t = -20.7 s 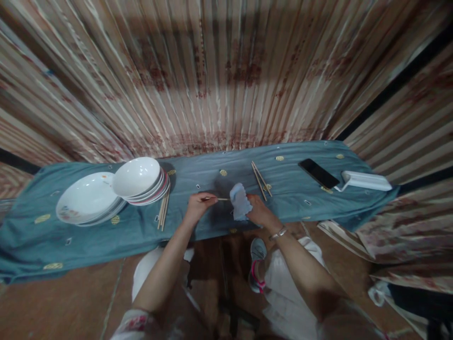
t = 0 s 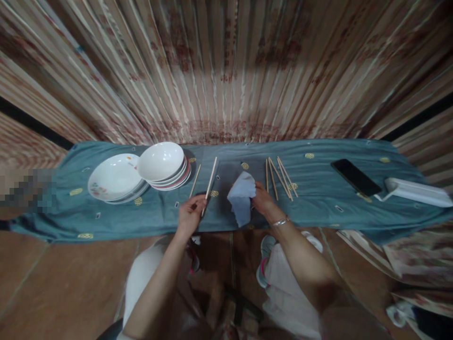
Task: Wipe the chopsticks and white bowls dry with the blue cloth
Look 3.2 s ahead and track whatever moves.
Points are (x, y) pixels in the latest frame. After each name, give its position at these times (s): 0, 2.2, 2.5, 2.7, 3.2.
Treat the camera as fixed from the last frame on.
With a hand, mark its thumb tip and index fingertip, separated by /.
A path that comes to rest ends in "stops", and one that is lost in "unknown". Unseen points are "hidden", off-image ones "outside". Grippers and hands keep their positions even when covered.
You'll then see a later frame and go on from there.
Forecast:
blue cloth: (241, 195) hidden (246, 183) (250, 181) (249, 181)
wooden chopstick: (210, 186) (232, 179) (233, 198) (235, 201) (232, 206)
left hand: (206, 200)/(207, 198) (231, 194)/(229, 196) (235, 206)/(233, 207) (234, 209)/(234, 211) (232, 209)/(234, 212)

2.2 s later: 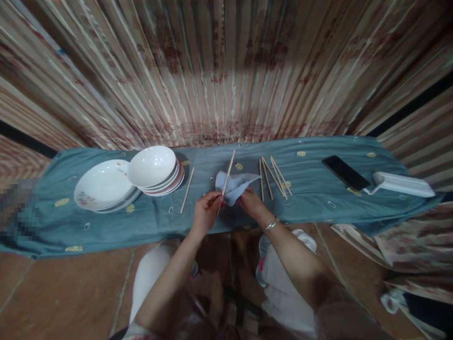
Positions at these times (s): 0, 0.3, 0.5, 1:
wooden chopstick: (226, 181) (229, 201) (230, 203) (228, 208)
left hand: (226, 197)/(224, 198) (231, 208)/(229, 209) (229, 212)/(230, 213) (228, 212)/(230, 214)

